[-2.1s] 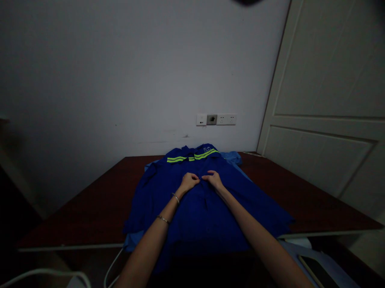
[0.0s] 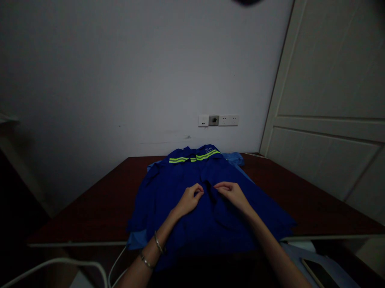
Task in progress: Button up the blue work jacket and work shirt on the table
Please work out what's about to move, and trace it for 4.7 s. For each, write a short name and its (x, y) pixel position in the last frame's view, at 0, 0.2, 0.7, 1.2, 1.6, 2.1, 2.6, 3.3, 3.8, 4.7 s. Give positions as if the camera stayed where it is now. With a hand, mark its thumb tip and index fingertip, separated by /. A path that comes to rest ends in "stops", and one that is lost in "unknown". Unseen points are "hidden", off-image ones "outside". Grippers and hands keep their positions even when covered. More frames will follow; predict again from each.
left hand: (203, 192)/(205, 193) (204, 192)/(206, 191) (207, 200)/(207, 198) (209, 195)/(211, 194) (211, 195)/(213, 195) (210, 195)/(212, 195) (209, 194)/(210, 195) (207, 195)/(209, 196) (207, 191)/(207, 194) (203, 196)/(205, 196)

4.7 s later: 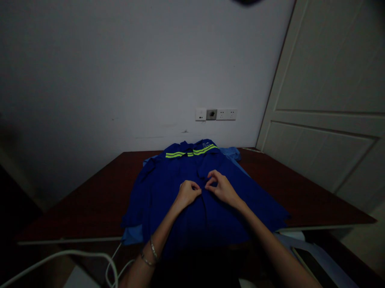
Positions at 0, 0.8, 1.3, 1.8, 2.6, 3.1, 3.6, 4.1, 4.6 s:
left hand: (199, 190)/(201, 191) (197, 189)/(199, 190) (197, 188)/(198, 189) (209, 215)/(207, 215) (213, 214)/(216, 216) (208, 199)/(205, 195) (206, 197)/(202, 195) (205, 198)/(201, 195) (202, 198)/(200, 196)
right hand: (208, 187)/(208, 178) (209, 196)/(209, 191) (211, 222)/(206, 220) (218, 193)/(217, 192) (218, 184)/(216, 183) (214, 189)/(211, 188) (212, 190)/(207, 189) (211, 192)/(206, 191) (211, 194)/(205, 195)

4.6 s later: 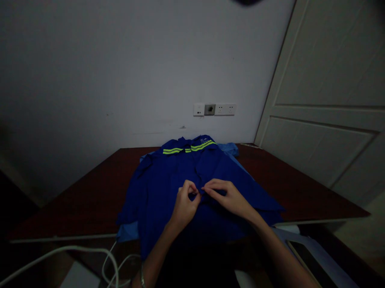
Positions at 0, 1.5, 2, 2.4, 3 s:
left hand: (198, 194)/(196, 192) (203, 190)/(193, 185) (202, 189)/(194, 186) (207, 192)/(207, 189) (208, 193)/(208, 191)
right hand: (207, 190)/(201, 191) (209, 193)/(200, 180) (209, 190)/(205, 176) (208, 187)/(207, 175) (210, 189)/(202, 175)

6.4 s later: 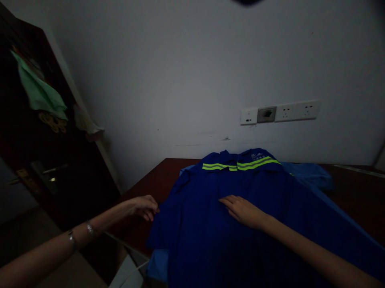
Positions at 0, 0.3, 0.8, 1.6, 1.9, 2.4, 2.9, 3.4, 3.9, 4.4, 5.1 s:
dark blue work jacket with neon stripes: (242, 217) (242, 217) (241, 217) (235, 213) (233, 214) (239, 218) stops
left hand: (160, 213)/(156, 212) (154, 204)/(151, 203) (130, 173)/(130, 171) (141, 140)/(144, 138) (159, 137)/(163, 135) (197, 190)/(205, 193) (208, 187)/(214, 180) (205, 182)/(206, 181) (216, 191)/(218, 192) (218, 185)/(218, 187) (209, 173)/(210, 176)
right hand: (229, 210)/(218, 201) (229, 210)/(218, 201) (230, 210)/(219, 202) (205, 169)/(200, 166) (195, 143)/(195, 143) (212, 166)/(212, 157) (230, 193)/(213, 165) (238, 192)/(232, 177) (226, 199)/(219, 182) (227, 198)/(215, 190) (230, 203)/(217, 195)

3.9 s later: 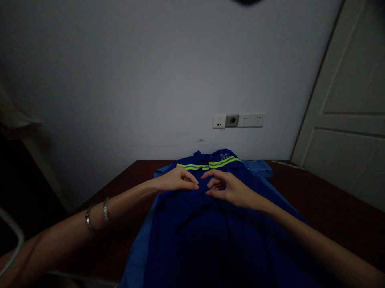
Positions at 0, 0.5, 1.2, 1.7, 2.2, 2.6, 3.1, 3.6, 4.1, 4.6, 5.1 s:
left hand: (199, 188)/(200, 190) (200, 183)/(200, 185) (190, 172)/(190, 175) (194, 177)/(195, 179) (200, 182)/(200, 182) (203, 187)/(203, 187) (202, 187)/(203, 188) (204, 199)/(208, 193) (197, 204)/(206, 202) (194, 204)/(198, 198) (198, 205)/(198, 205)
right hand: (208, 195)/(201, 180) (208, 194)/(198, 187) (211, 198)/(199, 192) (205, 196)/(205, 193) (213, 198)/(205, 195) (215, 200)/(206, 196) (215, 200)/(206, 197) (210, 198)/(208, 190) (208, 199)/(207, 200) (205, 204)/(201, 202) (209, 210)/(202, 210)

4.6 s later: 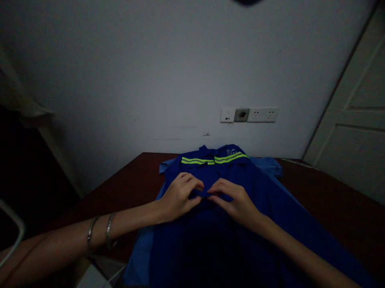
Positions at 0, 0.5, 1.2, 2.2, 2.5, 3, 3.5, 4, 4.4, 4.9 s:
left hand: (200, 196)/(204, 191) (205, 198)/(204, 198) (203, 195)/(203, 196) (207, 208)/(208, 207) (209, 205)/(208, 205) (204, 205)/(206, 205) (206, 207)/(205, 209) (208, 206)/(208, 207) (211, 204)/(210, 205) (206, 210)/(206, 211)
right hand: (211, 197)/(208, 195) (215, 203)/(209, 203) (214, 189)/(203, 180) (212, 200)/(198, 181) (211, 198)/(204, 178) (216, 198)/(215, 195) (214, 204)/(213, 206) (216, 201)/(214, 205) (215, 197)/(215, 199) (212, 202)/(212, 196)

